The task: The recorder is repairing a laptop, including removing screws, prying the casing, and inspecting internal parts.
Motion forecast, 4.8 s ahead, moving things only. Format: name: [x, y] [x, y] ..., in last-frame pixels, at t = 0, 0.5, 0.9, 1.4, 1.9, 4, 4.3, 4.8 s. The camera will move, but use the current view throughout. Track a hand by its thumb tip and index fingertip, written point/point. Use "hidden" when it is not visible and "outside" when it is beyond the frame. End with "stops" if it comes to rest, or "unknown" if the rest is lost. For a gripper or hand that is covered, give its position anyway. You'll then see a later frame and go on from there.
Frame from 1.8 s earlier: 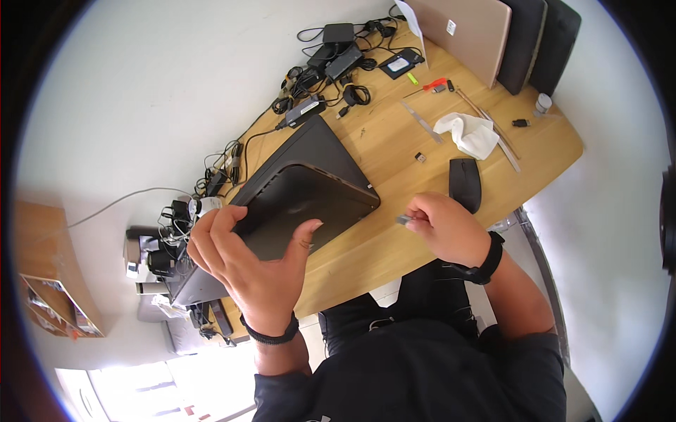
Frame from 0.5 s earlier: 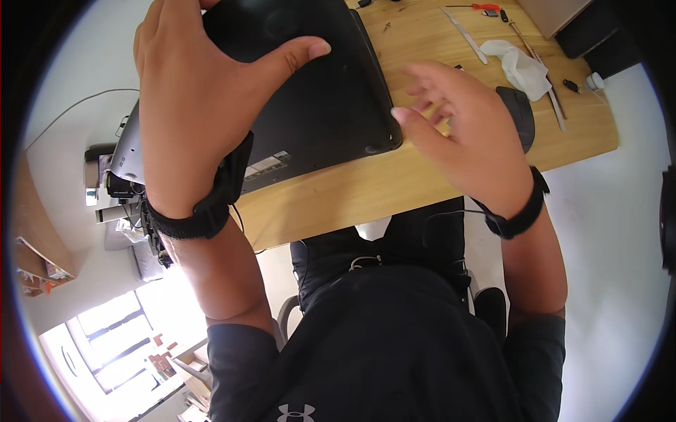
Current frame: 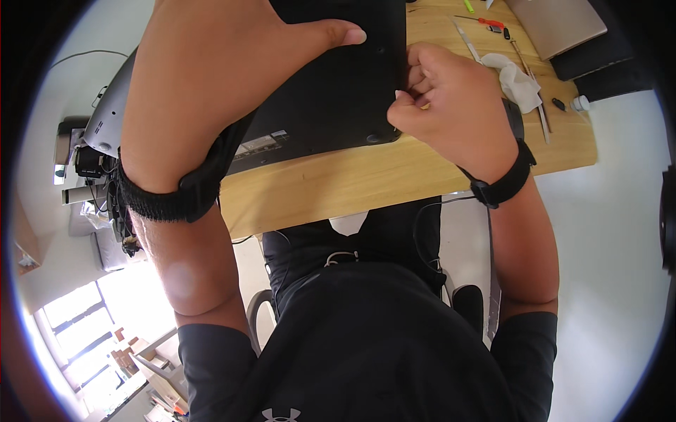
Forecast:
black laptop: [296, 90] [300, 92] [297, 109] [289, 64] [344, 57] [389, 115] [405, 108] [410, 122]
left hand: [314, 31]/outside [335, 39]/outside [313, 33]/outside [319, 61]/outside [379, 58]/outside [355, 40]/outside [372, 68]/outside [396, 83]/[252, 37]
right hand: [403, 96]/[408, 79] [403, 96]/[408, 62] [411, 103]/[412, 73] [435, 133]/[435, 102] [451, 140]/[457, 132] [394, 178]/[417, 189] [396, 182]/[418, 187] [391, 196]/[413, 194]

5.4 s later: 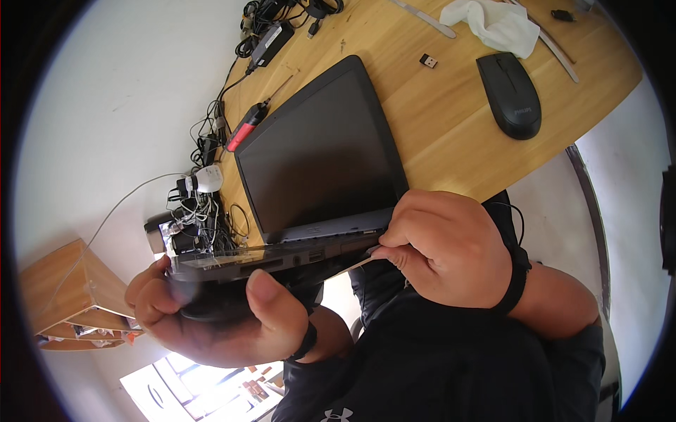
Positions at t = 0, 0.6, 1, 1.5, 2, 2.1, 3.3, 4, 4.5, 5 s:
black laptop: [312, 222] [319, 228] [323, 229] [323, 234] [321, 236] [322, 234] [328, 206] [330, 163] [338, 169] [338, 171]
small flat metal blade: [373, 250] [403, 250] [407, 257] [393, 262] [385, 259] [385, 257] [434, 234] [427, 233] [417, 248] [418, 246]
left hand: [256, 276]/[170, 281] [247, 272]/[165, 283] [236, 268]/[160, 274] [235, 271]/[155, 274] [251, 283]/[165, 281] [253, 289]/[169, 283] [232, 112]/[171, 120] [332, 44]/[310, 46] [383, 66]/[364, 68] [386, 69]/[362, 66]
right hand: [385, 252]/[401, 244] [414, 253]/[425, 251] [421, 263]/[426, 259] [408, 264]/[409, 258] [404, 258]/[411, 253] [402, 256]/[411, 252] [443, 248]/[451, 245] [428, 235]/[432, 234] [416, 250]/[422, 251] [415, 253]/[420, 256]

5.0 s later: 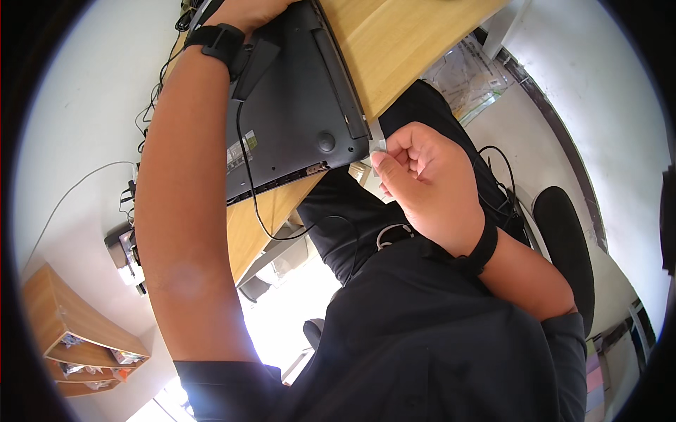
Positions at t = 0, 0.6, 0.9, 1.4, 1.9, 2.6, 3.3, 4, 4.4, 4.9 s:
black laptop: [277, 105] [282, 105] [281, 106] [273, 107] [237, 117] [249, 120] [239, 122] [250, 129] [261, 151] [262, 149]
small flat metal blade: [378, 149] [379, 155] [379, 155] [393, 159] [392, 60] [394, 49] [401, 44] hidden hidden hidden
left hand: outside/[291, 1] outside/[295, 2] outside outside [354, 184]/[337, 142] [364, 176]/[348, 132] [335, 178]/[305, 138] [241, 210]/[217, 199] [281, 252]/[246, 235] [289, 252]/[262, 241]
right hand: [376, 157]/[383, 162] [377, 152]/[384, 160] [376, 152]/[385, 160] [390, 160]/[401, 162] [393, 63]/[404, 65] [394, 50]/[402, 48] [402, 46]/[411, 42] [376, 81]/[368, 35] [398, 61]/[380, 30] [418, 64]/[413, 60]

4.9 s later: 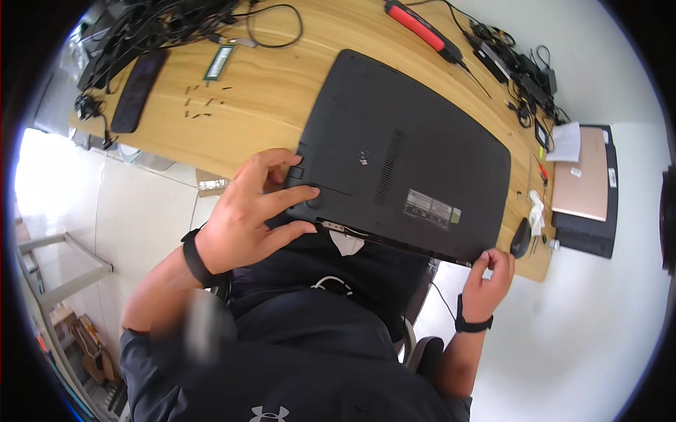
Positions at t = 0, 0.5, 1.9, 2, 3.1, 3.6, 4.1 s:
black laptop: [407, 158] [407, 168] [405, 183] [405, 183] [406, 194] [403, 204] [406, 203]
left hand: [303, 227]/[309, 192] [321, 237]/[303, 194] [316, 243]/[280, 192] [314, 244]/[278, 192] [265, 251]/[233, 204] [253, 258]/[233, 213] [256, 256]/[229, 208]
right hand: [485, 257]/[487, 255] [486, 259]/[486, 254] [481, 270]/[483, 259] [481, 271]/[483, 260] [479, 271]/[486, 260] [475, 283]/[482, 264] [475, 277]/[483, 266]

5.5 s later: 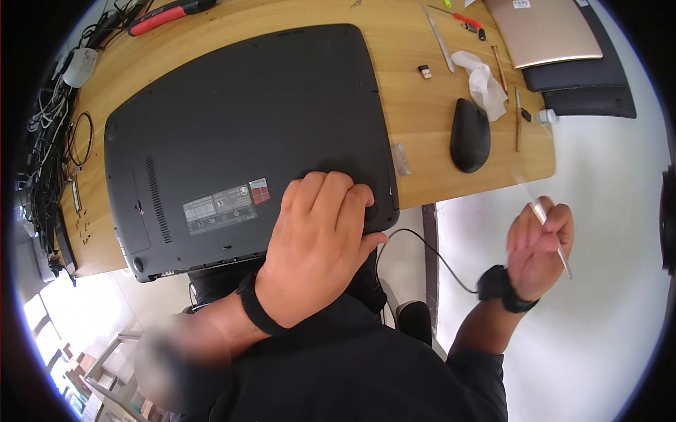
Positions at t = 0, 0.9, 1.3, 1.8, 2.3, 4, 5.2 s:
black laptop: [248, 148] [270, 169] [270, 170] [269, 169] [273, 167] [273, 169] [280, 161]
long metal tweezers: [543, 219] [441, 208] [443, 215] [424, 161] stops
left hand: [368, 240]/[368, 199] [360, 237]/[362, 199] [363, 235]/[362, 198] [366, 240]/[362, 200] [369, 241]/[361, 206] [372, 239]/[364, 199] [363, 243]/[355, 203]
right hand: [547, 232]/[542, 222] [408, 209]/[429, 197] [401, 212]/[421, 204] [390, 178]/[412, 166] [390, 174]/[410, 163] [388, 177]/[411, 168] [391, 180]/[409, 172]

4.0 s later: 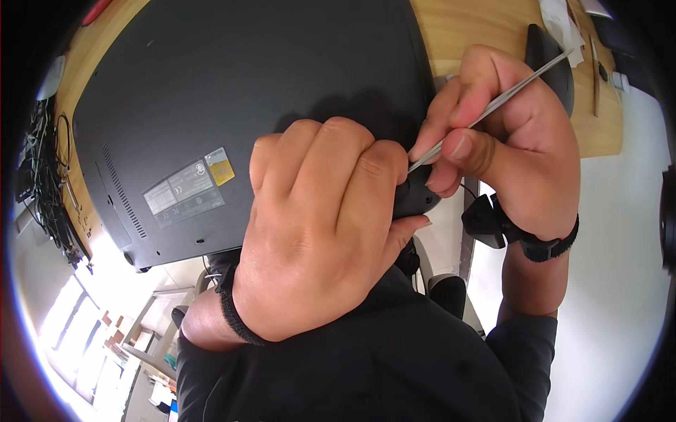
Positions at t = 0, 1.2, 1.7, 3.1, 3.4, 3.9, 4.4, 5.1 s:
black laptop: [248, 124] [255, 113] [255, 114] [250, 101] [250, 102] [249, 92] [248, 81] [244, 81]
long metal tweezers: [491, 107] [490, 111] [495, 117] [501, 131] [505, 142] [518, 162] [514, 184] [518, 165]
left hand: [403, 217]/[392, 165] [391, 220]/[377, 171] [392, 221]/[376, 172] [384, 227]/[375, 175] [382, 226]/[373, 175] [382, 229]/[384, 178] [380, 233]/[382, 190] [370, 242]/[374, 212]
right hand: [433, 132]/[470, 119] [438, 137]/[467, 125] [437, 140]/[468, 130] [425, 170]/[463, 142] [428, 172]/[470, 153] [445, 183]/[482, 162] [437, 201]/[461, 191] [450, 192]/[479, 168]

